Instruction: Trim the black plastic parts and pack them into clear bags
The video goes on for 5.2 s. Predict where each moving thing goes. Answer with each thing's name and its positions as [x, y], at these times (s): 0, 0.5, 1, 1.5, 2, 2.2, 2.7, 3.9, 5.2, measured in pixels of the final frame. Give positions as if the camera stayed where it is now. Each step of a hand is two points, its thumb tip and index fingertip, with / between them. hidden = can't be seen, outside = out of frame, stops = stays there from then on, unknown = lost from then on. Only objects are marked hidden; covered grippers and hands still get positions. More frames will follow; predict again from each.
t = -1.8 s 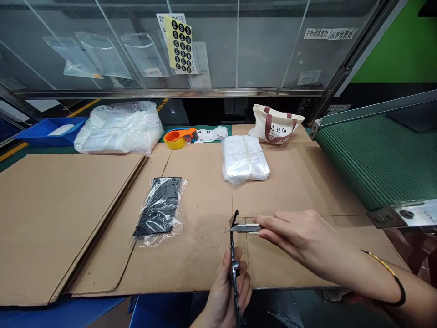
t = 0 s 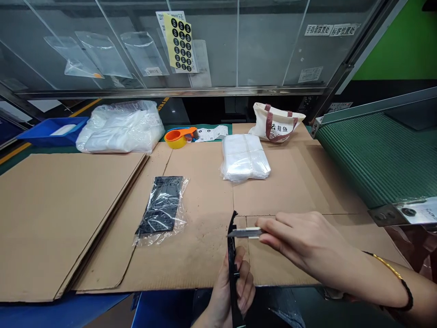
black vented plastic panel: [233, 269] [216, 219] [253, 223] [267, 230] [267, 225] [262, 227] [244, 226] [252, 224] [307, 196]
silver utility knife: [251, 233] [266, 233] hidden hidden hidden hidden hidden hidden [284, 235]
left hand: [230, 252]/[238, 270] [210, 227]/[207, 220] [222, 237]/[228, 225] [214, 224]/[217, 218] [208, 219]/[226, 212] [205, 213]/[219, 210] [194, 229]/[204, 201] [221, 250]/[200, 206] [249, 175]/[249, 159]
right hand: [264, 243]/[261, 238] [266, 233]/[262, 228] [290, 212]/[280, 213] [314, 213]/[293, 213] [323, 211]/[294, 212] [323, 213]/[290, 218] [279, 228]/[270, 212] [290, 216]/[297, 190] [313, 223]/[311, 227]

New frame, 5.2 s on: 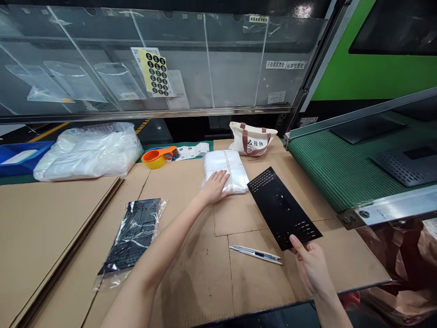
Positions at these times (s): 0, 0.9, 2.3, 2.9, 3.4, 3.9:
black vented plastic panel: [283, 208] [267, 205] [247, 207] [249, 199] [240, 228] [249, 236]
left hand: [230, 191]/[229, 175] [225, 186]/[222, 183] [227, 182]/[224, 183] [218, 165]/[216, 164] [225, 175]/[226, 183] [227, 184]/[229, 190]
right hand: [290, 235]/[290, 240] [272, 231]/[269, 234] [253, 225]/[249, 222] [254, 217]/[259, 231] [268, 238]/[261, 236] [277, 251]/[272, 245]

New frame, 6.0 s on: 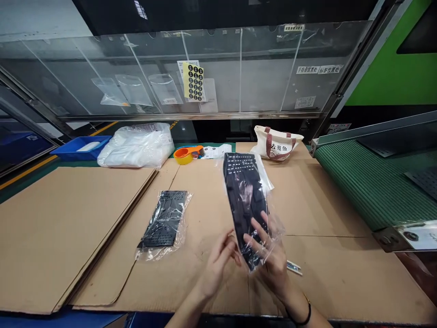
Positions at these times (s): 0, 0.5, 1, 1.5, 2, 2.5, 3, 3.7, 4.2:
black vented plastic panel: [247, 210] [240, 239] [237, 206] [214, 228] [207, 247] [157, 217] [167, 221] [169, 219] [167, 236]
clear plastic bag: [250, 211] [242, 239] [242, 207] [219, 230] [227, 242] [158, 220] [169, 223] [172, 221] [170, 238]
left hand: [234, 241]/[239, 224] [221, 233]/[233, 219] [242, 271]/[236, 270] [194, 251]/[210, 217] [216, 253]/[216, 225] [157, 205]/[158, 198] [162, 203]/[156, 197] [186, 206]/[179, 191] [184, 217]/[177, 203]
right hand: [252, 247]/[243, 241] [242, 257]/[236, 254] [253, 238]/[255, 217] [245, 252]/[247, 222] [271, 233]/[277, 229] [245, 272]/[246, 270] [249, 270]/[247, 269] stops

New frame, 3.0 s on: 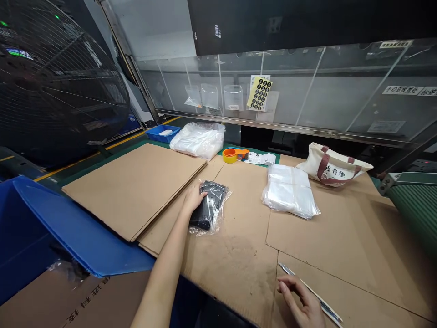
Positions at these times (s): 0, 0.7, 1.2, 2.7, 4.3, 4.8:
black vented plastic panel: [208, 206] [211, 204] [207, 218] [203, 218] stops
black vented plastic panel: hidden hidden hidden hidden [335, 286] [346, 281]
clear plastic bag: [210, 209] [213, 207] [209, 221] [205, 221] stops
left hand: [208, 189]/[204, 183] [225, 199]/[221, 183] [222, 208]/[218, 193] [242, 240]/[246, 224] [260, 235]/[274, 244] [271, 233]/[275, 241]
right hand: [280, 285]/[277, 283] [282, 284]/[277, 281] [281, 282]/[276, 283] outside [395, 302]/[375, 290] [402, 305]/[380, 294]

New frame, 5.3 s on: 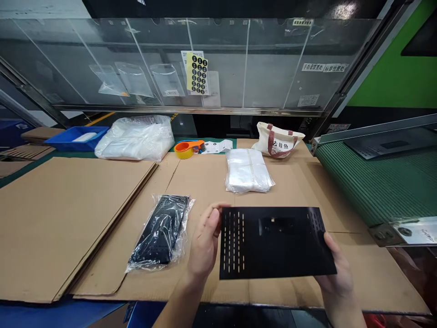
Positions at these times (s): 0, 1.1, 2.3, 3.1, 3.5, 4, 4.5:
black vented plastic panel: [276, 242] [271, 234] [271, 220] [267, 228] [257, 221] [309, 207] [314, 211]
left hand: [218, 208]/[229, 206] [213, 212]/[220, 192] [249, 275]/[249, 276] [220, 221]/[215, 200] [217, 228]/[208, 203] [244, 190]/[249, 185] [243, 191]/[241, 189]
right hand: [324, 233]/[310, 230] [341, 239]/[293, 226] [324, 229]/[304, 224] [307, 244]/[325, 227] [293, 242]/[292, 215] [313, 226]/[309, 222] [320, 232]/[316, 222]

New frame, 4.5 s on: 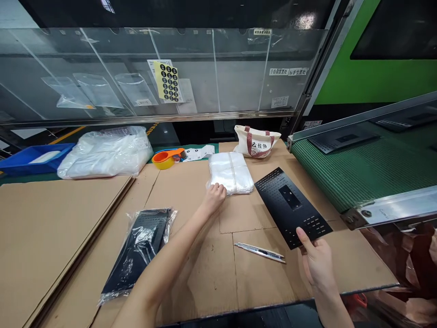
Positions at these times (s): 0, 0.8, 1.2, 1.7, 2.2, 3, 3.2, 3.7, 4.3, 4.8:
black vented plastic panel: [292, 207] [256, 202] [263, 202] [248, 204] [247, 203] [255, 202] [254, 201] [246, 203] [243, 227] [243, 222]
left hand: [227, 195]/[225, 194] [229, 188]/[226, 184] [226, 195]/[224, 194] [228, 186]/[225, 185] [226, 181]/[223, 181] [228, 182]/[225, 182] [229, 184]/[227, 183] [225, 170]/[223, 169] [220, 177]/[218, 182] [222, 200]/[228, 199]
right hand: [297, 226]/[295, 217] [260, 220]/[260, 217] [266, 221]/[266, 218] [254, 222]/[253, 223] [253, 220]/[252, 228] [260, 221]/[257, 223] [259, 222]/[257, 223] [252, 220]/[251, 225] [269, 236]/[262, 231] [253, 237]/[249, 232]

